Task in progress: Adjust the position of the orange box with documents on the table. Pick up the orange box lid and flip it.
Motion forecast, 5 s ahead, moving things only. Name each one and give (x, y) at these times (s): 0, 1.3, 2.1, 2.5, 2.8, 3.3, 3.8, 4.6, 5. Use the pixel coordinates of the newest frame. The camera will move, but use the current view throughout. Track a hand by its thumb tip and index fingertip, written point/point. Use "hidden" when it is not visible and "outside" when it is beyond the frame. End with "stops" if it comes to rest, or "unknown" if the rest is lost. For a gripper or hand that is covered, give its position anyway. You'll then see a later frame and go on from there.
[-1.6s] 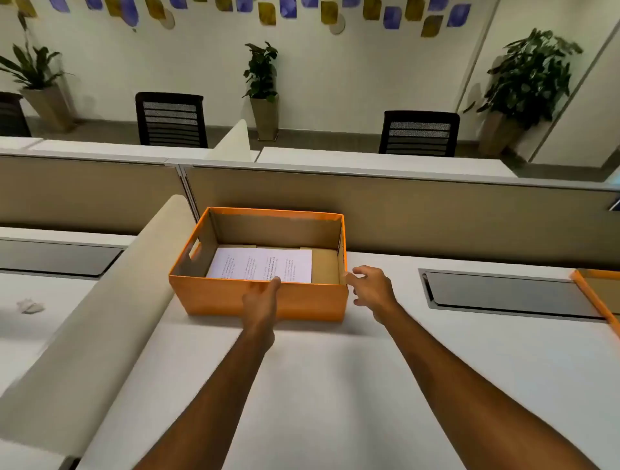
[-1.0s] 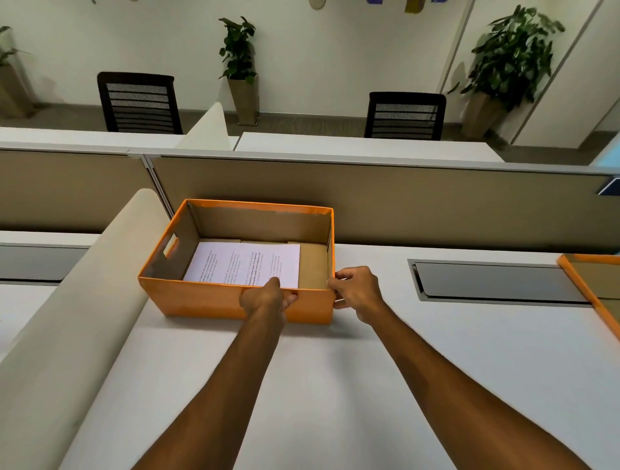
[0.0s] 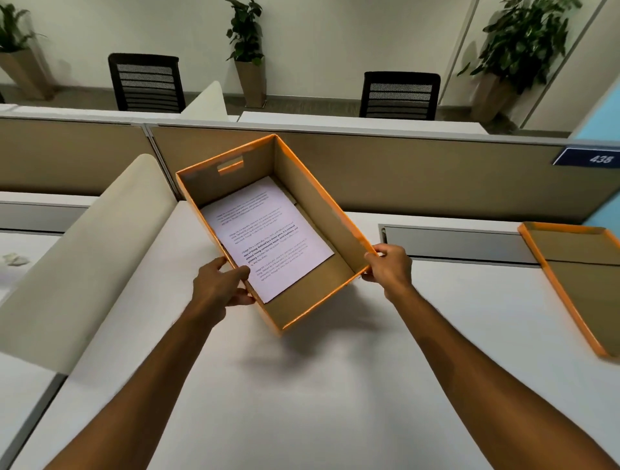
orange cardboard box with documents: (276, 233) (394, 339) (421, 376) (415, 373) (409, 372) (377, 370) stops
orange box lid: (581, 281) (581, 281) (581, 281) (581, 281) (581, 281) (581, 281) (581, 281) (581, 281) (548, 290)
left hand: (249, 272)/(232, 258) (364, 444)/(346, 366) outside/(384, 429) outside/(385, 432) outside/(377, 440) outside/(520, 459) outside/(604, 396) outside outside/(590, 329)
right hand: (367, 255)/(369, 252) (547, 445)/(524, 428) outside outside outside outside outside outside outside

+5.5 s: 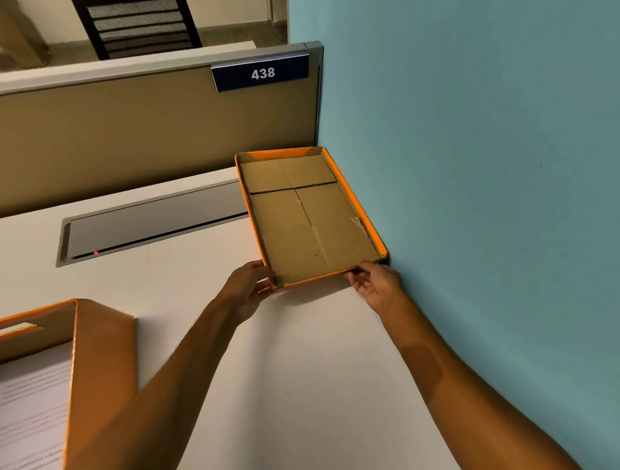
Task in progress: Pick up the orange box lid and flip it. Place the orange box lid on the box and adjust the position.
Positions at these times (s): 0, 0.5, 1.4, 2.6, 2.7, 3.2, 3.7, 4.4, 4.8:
orange box lid: (308, 215) (278, 221) (107, 303) (65, 245) (71, 251) outside outside outside outside
left hand: (274, 278)/(277, 266) (246, 291)/(241, 275) outside outside outside outside outside outside outside
right hand: (355, 264)/(354, 261) (349, 267)/(351, 269) (126, 448)/(137, 424) (233, 459)/(285, 378) (243, 439)/(275, 379) outside/(168, 401) outside outside outside

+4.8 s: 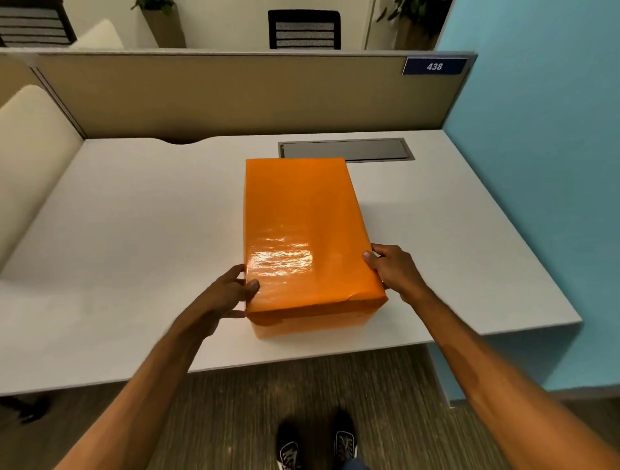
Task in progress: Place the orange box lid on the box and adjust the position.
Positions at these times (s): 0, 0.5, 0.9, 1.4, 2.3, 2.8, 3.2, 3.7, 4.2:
orange cardboard box with documents: (312, 326) (312, 326) (312, 326) (312, 326) (312, 326) (312, 320) (283, 293) (208, 265) (110, 221)
orange box lid: (308, 235) (308, 237) (308, 238) (306, 241) (307, 236) (306, 236) (273, 210) (192, 188) (111, 157)
left hand: (260, 280)/(252, 264) (263, 259)/(254, 242) (257, 194)/(256, 201) (254, 170)/(253, 183) (253, 218)/(245, 212) (261, 239)/(247, 225) (222, 215)/(210, 212) (140, 194)/(124, 196) (58, 157)/(50, 160)
right hand: (364, 249)/(370, 243) (357, 227)/(363, 224) (343, 183)/(348, 184) (342, 164)/(340, 177) (356, 207)/(358, 209) (349, 228)/(356, 221) (317, 206)/(324, 196) (238, 180)/(247, 171) (151, 154)/(167, 148)

